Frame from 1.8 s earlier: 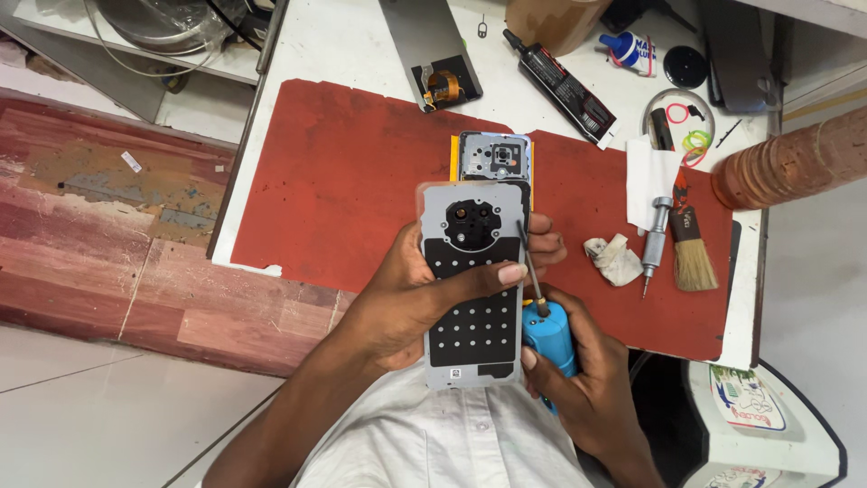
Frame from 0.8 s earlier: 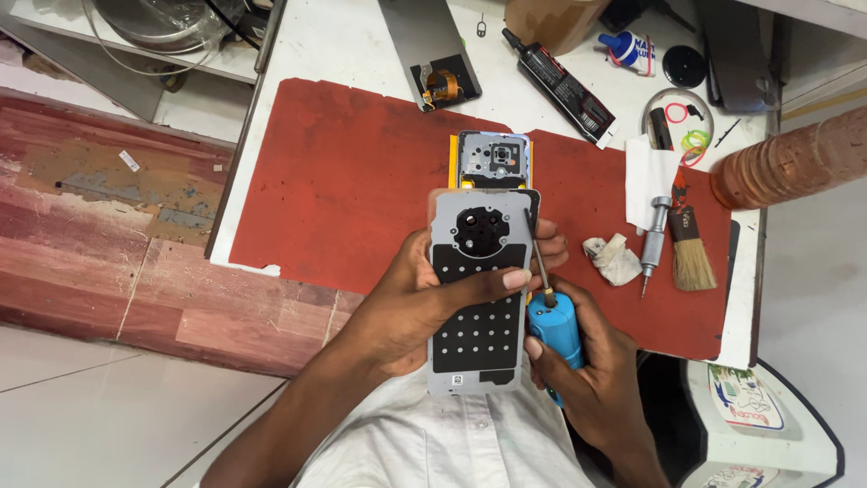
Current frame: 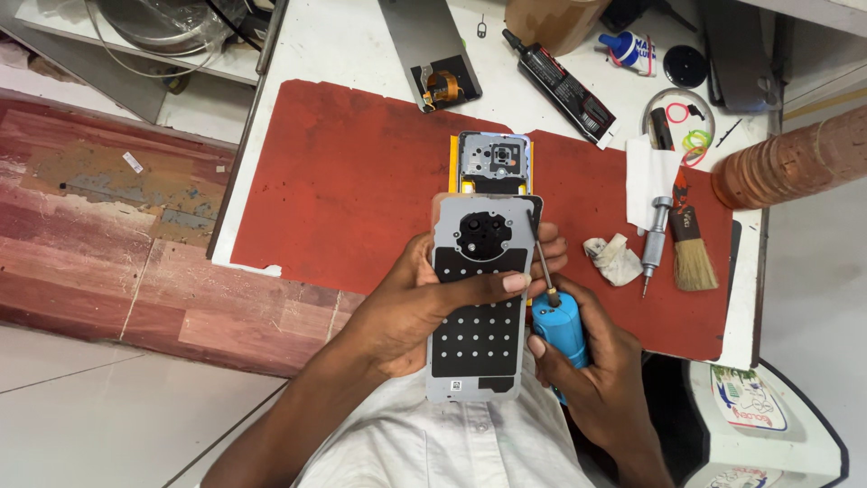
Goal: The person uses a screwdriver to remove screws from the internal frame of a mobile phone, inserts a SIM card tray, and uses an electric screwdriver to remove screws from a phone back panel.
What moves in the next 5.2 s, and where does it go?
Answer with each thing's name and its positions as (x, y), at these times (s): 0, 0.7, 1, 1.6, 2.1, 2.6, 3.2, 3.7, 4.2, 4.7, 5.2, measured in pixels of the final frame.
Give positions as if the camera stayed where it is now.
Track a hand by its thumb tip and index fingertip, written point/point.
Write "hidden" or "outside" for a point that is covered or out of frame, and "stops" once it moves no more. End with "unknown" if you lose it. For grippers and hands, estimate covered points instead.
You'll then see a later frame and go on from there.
gray and black phone back panel: (481, 297) (486, 302) (487, 301) (472, 316) (441, 257) (482, 275) (471, 258) (479, 254) (391, 208) (522, 241) (475, 261)
blue electric screwdriver: (561, 333) (561, 330) (561, 329) (616, 314) (565, 346) (526, 353) (519, 337) (543, 382) (570, 373) (629, 295) (790, 376)
left hand: (519, 281)/(537, 227) (525, 287)/(543, 228) (525, 285)/(545, 229) (516, 297)/(536, 229) (481, 233)/(370, 118) (510, 247)/(540, 241) (473, 244)/(495, 230) (482, 251)/(515, 246) (371, 174)/(414, 166) (543, 280)/(568, 228) (519, 261)/(538, 213)
right hand: (532, 338)/(543, 285) (532, 330)/(545, 279) (529, 331)/(544, 278) (586, 298)/(603, 254) (549, 336)/(547, 271) (534, 322)/(506, 294) (494, 339)/(504, 285) (572, 346)/(504, 333) (608, 340)/(538, 330) (577, 284)/(634, 231) (755, 285)/(829, 252)

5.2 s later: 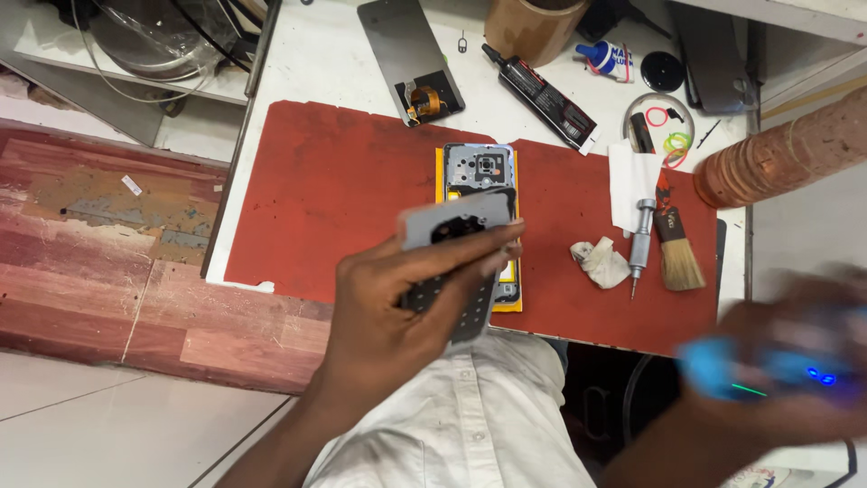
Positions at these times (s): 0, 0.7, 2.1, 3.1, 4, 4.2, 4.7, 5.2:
gray and black phone back panel: (454, 268) (464, 292) (464, 308) (473, 310) (452, 318) (444, 343) (446, 323) (447, 320)
blue electric screwdriver: (765, 370) (575, 353) (559, 345) (552, 340) (572, 321) (601, 294) (591, 333) (576, 328)
left hand: (496, 266)/(512, 219) (489, 233)/(508, 180) (488, 248)/(502, 207) (504, 254)/(519, 224) (492, 272)/(515, 245) (494, 305)/(520, 278) (496, 272)/(529, 246) (496, 268)/(523, 251)
right hand: (726, 281)/(797, 246) (547, 353)/(545, 283) (529, 348)/(535, 287) (522, 342)/(531, 284) (550, 337)/(560, 260) (579, 309)/(589, 237) (567, 355)/(565, 269) (553, 349)/(564, 268)

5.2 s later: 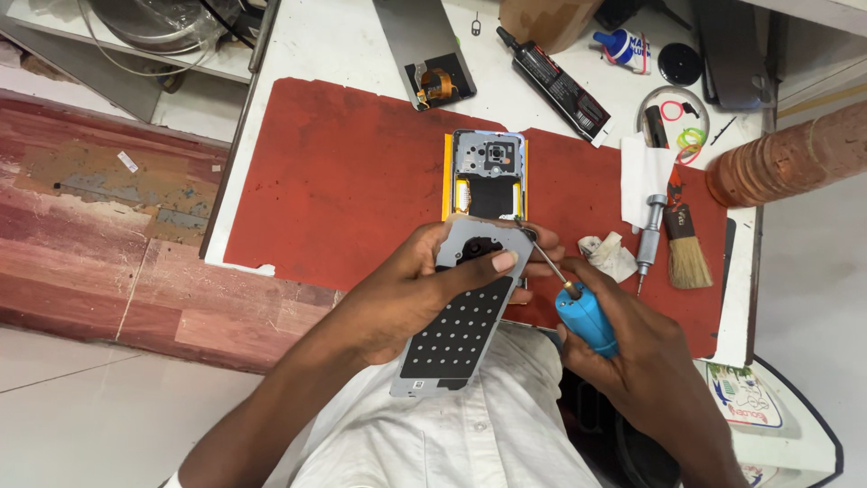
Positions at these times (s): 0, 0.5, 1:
left hand: (516, 258)/(541, 241) (506, 246)/(535, 231) (506, 246)/(533, 224)

